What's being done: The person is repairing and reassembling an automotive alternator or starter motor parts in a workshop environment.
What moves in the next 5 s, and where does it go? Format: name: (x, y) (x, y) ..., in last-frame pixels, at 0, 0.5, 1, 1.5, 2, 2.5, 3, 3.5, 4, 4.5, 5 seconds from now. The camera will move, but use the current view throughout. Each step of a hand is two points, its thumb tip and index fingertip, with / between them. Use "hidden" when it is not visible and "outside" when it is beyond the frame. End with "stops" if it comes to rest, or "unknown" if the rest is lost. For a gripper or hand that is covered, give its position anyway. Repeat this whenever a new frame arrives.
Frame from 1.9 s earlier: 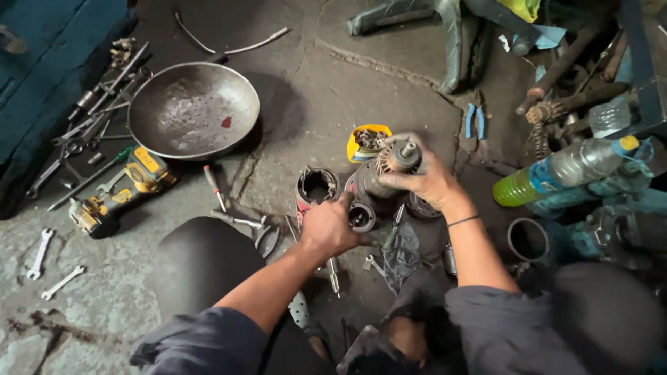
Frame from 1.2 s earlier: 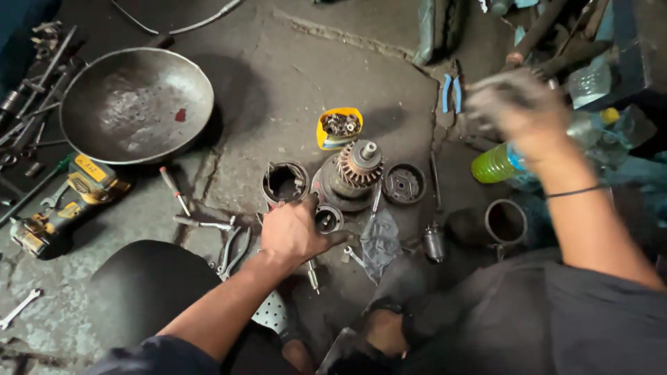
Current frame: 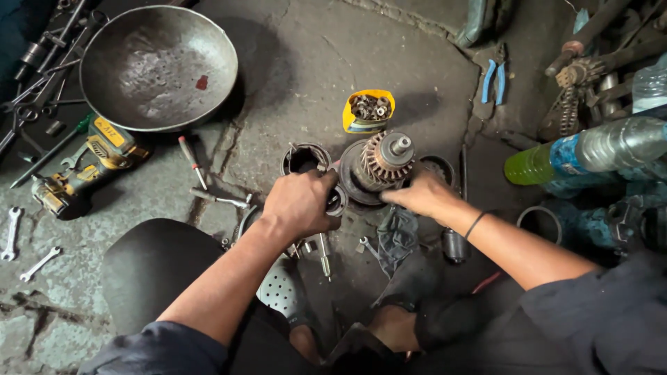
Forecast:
short metal shaft: (324, 256) (324, 256) (324, 256) (324, 256) (324, 256) (324, 256) (325, 255) (326, 254) (371, 246) (265, 196) (284, 172)
left hand: (335, 225)/(330, 181) (337, 224)/(328, 188) (338, 222)/(332, 185) (342, 222)/(334, 181) (347, 222)/(341, 174) (304, 173)/(292, 160) (287, 225)/(282, 218) (328, 233)/(324, 225) (365, 257)/(357, 239) (292, 206)/(284, 195) (297, 179)/(284, 168)
right hand: (385, 197)/(396, 165) (379, 197)/(399, 183) (394, 188)/(403, 175) (426, 223)/(429, 206) (399, 223)/(408, 219) (323, 276)/(342, 273) (316, 227)/(315, 241) (345, 229)/(358, 249) (371, 230)/(366, 242) (347, 248)/(352, 242) (471, 262)/(475, 262)

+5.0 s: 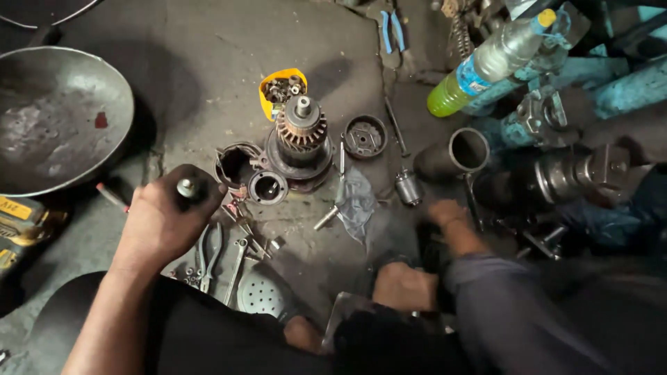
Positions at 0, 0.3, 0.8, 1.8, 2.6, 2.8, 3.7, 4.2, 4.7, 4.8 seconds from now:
red-handled pliers: (453, 224) (453, 224) (453, 224) (453, 224) (439, 213) (420, 212) (441, 256) (471, 249) (418, 255) (370, 259)
short metal shaft: (188, 189) (212, 147) (218, 141) (220, 130) (206, 145) (204, 167) (357, 242) (372, 236) (364, 234) (351, 234)
left hand: (223, 192)/(207, 186) (233, 158)/(218, 154) (235, 156)/(223, 155) (232, 148)/(215, 143) (234, 135)/(223, 139) (235, 145)/(212, 134) (352, 246)/(352, 212) (376, 242)/(371, 215) (377, 239)/(362, 217) (378, 236)/(358, 212)
right hand: (434, 208)/(438, 207) (435, 228)/(443, 221) (409, 214)/(426, 225) (435, 238)/(438, 231) (426, 207)/(431, 221) (417, 188)/(411, 188) (429, 192)/(414, 198) (472, 186)/(456, 169) (440, 229)/(433, 150) (422, 242)/(418, 162)

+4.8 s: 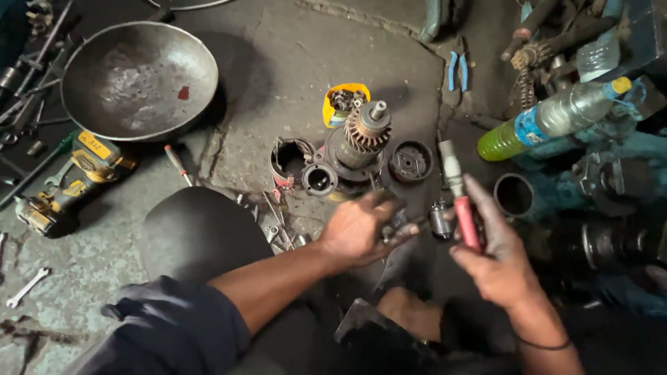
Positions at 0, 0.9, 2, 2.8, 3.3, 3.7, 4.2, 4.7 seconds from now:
red-handled pliers: (460, 198) (263, 263) (274, 273) (303, 253) (305, 250) (304, 250) (306, 245) (326, 246)
short metal shaft: (392, 227) (339, 212) (322, 205) (325, 205) (325, 204) (325, 204) hidden hidden
left hand: (415, 236)/(400, 212) (365, 203)/(339, 196) (343, 186)/(346, 183) (347, 186)/(346, 180) (345, 185)/(346, 182) (347, 186)/(347, 183) (357, 206)/(352, 189) (352, 193)/(350, 183)
right hand: (456, 251)/(469, 178) (398, 284)/(354, 237) (381, 295)/(338, 253) (377, 285)/(339, 247) (378, 281)/(341, 245) (378, 278)/(340, 241) (380, 271)/(340, 233) (382, 270)/(345, 229)

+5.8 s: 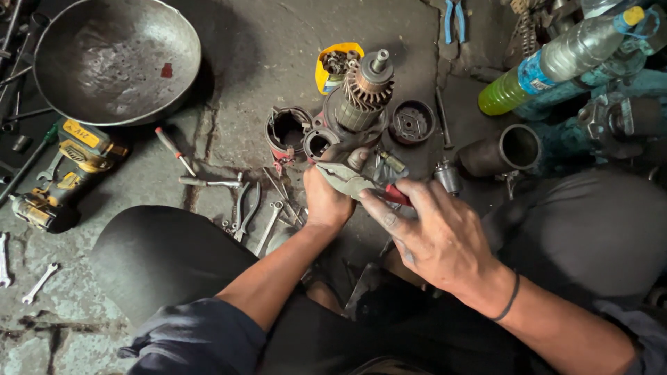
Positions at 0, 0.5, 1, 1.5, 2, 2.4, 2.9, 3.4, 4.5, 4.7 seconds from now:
red-handled pliers: (369, 189) (369, 182) (363, 195) (362, 193) (364, 191) (365, 191) (361, 194) (471, 127) (541, 121) (496, 135)
short metal shaft: hidden hidden (336, 164) (338, 164) (335, 163) (337, 162) (336, 162) (299, 147) (462, 213) (457, 207)
left hand: (362, 154)/(358, 147) (370, 159)/(362, 150) (365, 151)/(355, 143) (365, 151)/(355, 144) (364, 149)/(353, 147) (364, 149)/(354, 145) (363, 149)/(353, 142) (332, 119)/(328, 139) (448, 213)/(462, 190) (415, 235)/(421, 213)
right hand: (402, 230)/(361, 192) (397, 221)/(356, 193) (398, 231)/(354, 200) (399, 230)/(353, 199) (397, 227)/(353, 196) (399, 229)/(356, 195) (398, 231)/(354, 198) (451, 171)/(485, 113) (538, 124)/(527, 89) (508, 170)/(505, 112)

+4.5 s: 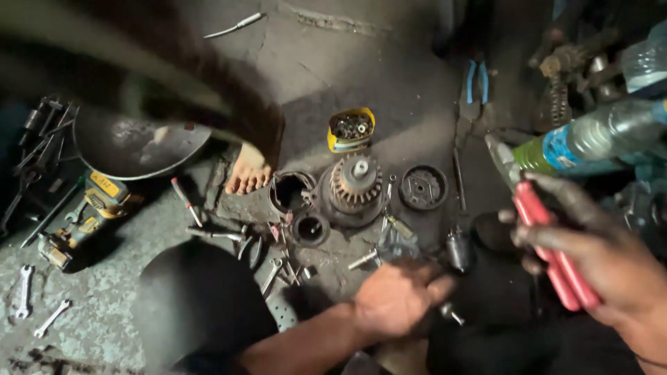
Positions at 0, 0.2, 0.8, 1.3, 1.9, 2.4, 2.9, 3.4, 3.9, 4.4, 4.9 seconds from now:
starter motor armature with housing: (353, 187) (353, 187) (353, 187) (353, 187) (353, 187) (353, 196) (346, 199) (346, 199) (346, 199) (346, 196) (342, 200)
red-handled pliers: (537, 219) (492, 221) (493, 307) (473, 252) hidden hidden hidden hidden hidden hidden hidden
short metal shaft: (446, 309) (440, 303) (424, 285) (410, 271) hidden hidden hidden (284, 163) (299, 157) (318, 188) (312, 200)
left hand: (431, 307)/(448, 282) (402, 317)/(410, 292) unknown
right hand: (531, 224)/(523, 179) (503, 262)/(502, 198) (512, 320)/(501, 301) (488, 288)/(475, 234) (507, 317)/(512, 315) (354, 202)/(358, 140) (345, 189)/(386, 159) (345, 205)/(344, 167) (337, 209)/(346, 162) (330, 208)/(348, 159) (328, 194)/(359, 149)

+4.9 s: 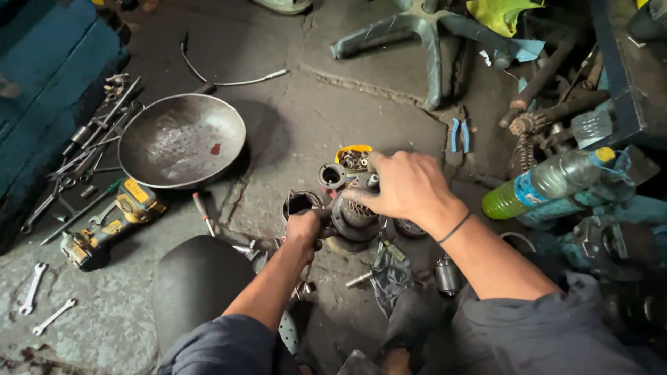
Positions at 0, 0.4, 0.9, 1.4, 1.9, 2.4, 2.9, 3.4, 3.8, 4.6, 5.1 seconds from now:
right hand: (349, 197)/(377, 165) (359, 197)/(357, 175) (356, 200)/(358, 171) (356, 195)/(364, 168) (353, 190)/(372, 171) (354, 194)/(374, 170) (355, 198)/(372, 167) (353, 196)/(378, 172) (348, 197)/(370, 159) (365, 202)/(355, 175) (358, 199)/(359, 181)

